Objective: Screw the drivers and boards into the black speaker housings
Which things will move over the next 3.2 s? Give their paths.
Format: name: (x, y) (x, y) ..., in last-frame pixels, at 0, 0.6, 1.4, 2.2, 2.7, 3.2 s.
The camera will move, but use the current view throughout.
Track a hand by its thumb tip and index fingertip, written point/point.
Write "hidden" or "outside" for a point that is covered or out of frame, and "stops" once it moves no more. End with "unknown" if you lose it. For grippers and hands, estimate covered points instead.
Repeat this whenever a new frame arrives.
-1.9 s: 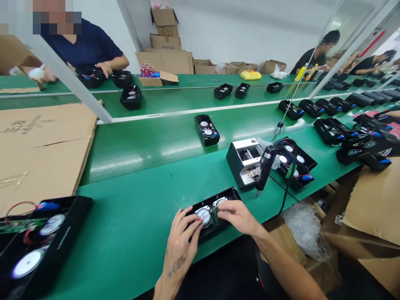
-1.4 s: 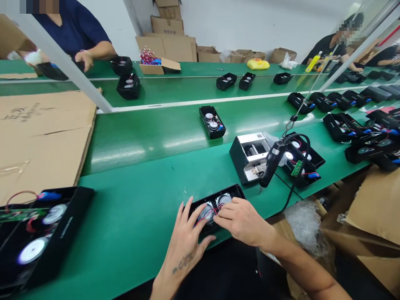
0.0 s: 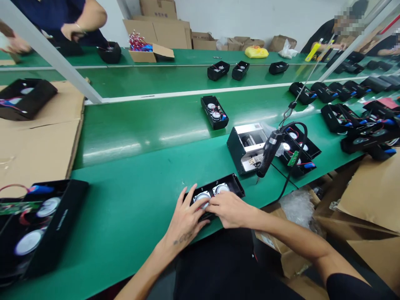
black speaker housing with drivers and board: (216, 197) (212, 188) (212, 189) (215, 200) (214, 194) (214, 193)
black corded electric screwdriver: (268, 154) (268, 154) (268, 154) (268, 154) (304, 158) (279, 149)
left hand: (206, 216)/(209, 209) (206, 202)/(195, 203) (206, 207)/(196, 205) (205, 219)/(203, 218) (207, 209)/(206, 212) (208, 208)/(206, 211)
right hand: (217, 213)/(208, 212) (207, 202)/(201, 194) (206, 205)/(198, 196) (271, 160)/(280, 152) (279, 155)/(285, 154) (258, 152)/(266, 145)

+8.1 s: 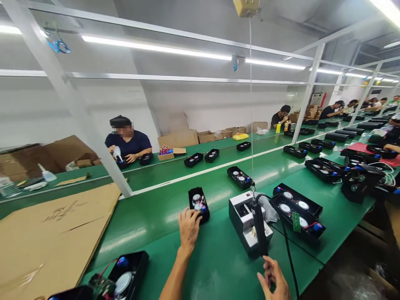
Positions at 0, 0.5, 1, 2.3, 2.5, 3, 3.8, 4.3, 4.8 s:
black speaker housing with drivers and board: (124, 277) outside hidden (220, 295) (221, 298) outside (224, 277) (225, 276) (228, 291)
left hand: (199, 220)/(200, 217) outside unknown

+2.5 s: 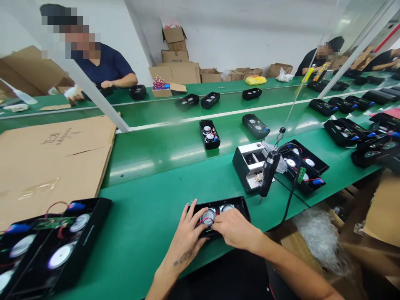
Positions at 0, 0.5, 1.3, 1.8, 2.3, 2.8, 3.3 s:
black speaker housing with drivers and board: (219, 217) (220, 219) (223, 205) (224, 204) (225, 213) (226, 212) (227, 210)
black corded electric screwdriver: (269, 173) (269, 173) (269, 173) (269, 173) (270, 170) (284, 177) (274, 165)
left hand: (205, 234)/(208, 226) (209, 240)/(210, 230) (218, 218)/(209, 217) (217, 217)/(208, 217) (217, 226)/(215, 227) (214, 228)/(215, 228) (217, 223)/(217, 226)
right hand: (221, 230)/(217, 233) (223, 244)/(218, 238) (223, 215)/(211, 210) (220, 215)/(210, 207) (252, 187)/(253, 174) (268, 180)/(272, 176) (259, 171)/(265, 163)

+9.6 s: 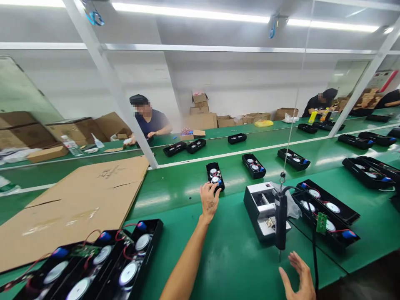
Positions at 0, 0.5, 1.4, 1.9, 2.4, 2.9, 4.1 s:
black speaker housing with drivers and board: (134, 260) (134, 264) (231, 262) (231, 260) (236, 262) (236, 262) (237, 252)
left hand: (218, 191)/(219, 186) outside/(133, 280) outside/(222, 296) (208, 272)/(213, 264) (224, 292)/(228, 276) (227, 291)/(230, 279) (228, 272)/(219, 269)
right hand: (281, 266)/(291, 254) (265, 271)/(270, 257) (254, 285)/(246, 271) (234, 268)/(231, 261) (239, 285)/(236, 291) (239, 291)/(233, 294) (228, 269)/(220, 256)

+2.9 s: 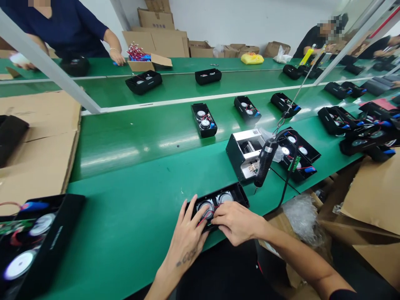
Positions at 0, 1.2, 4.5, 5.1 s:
black speaker housing with drivers and board: (217, 206) (218, 197) (215, 198) (209, 203)
black corded electric screwdriver: (264, 163) (264, 163) (224, 231) (297, 151)
left hand: (208, 226)/(211, 217) (209, 213)/(201, 212) (207, 213)/(215, 208) (202, 224)/(206, 218)
right hand: (219, 225)/(214, 227) (210, 212)/(200, 203) (197, 229)/(204, 223) (274, 146)/(282, 145)

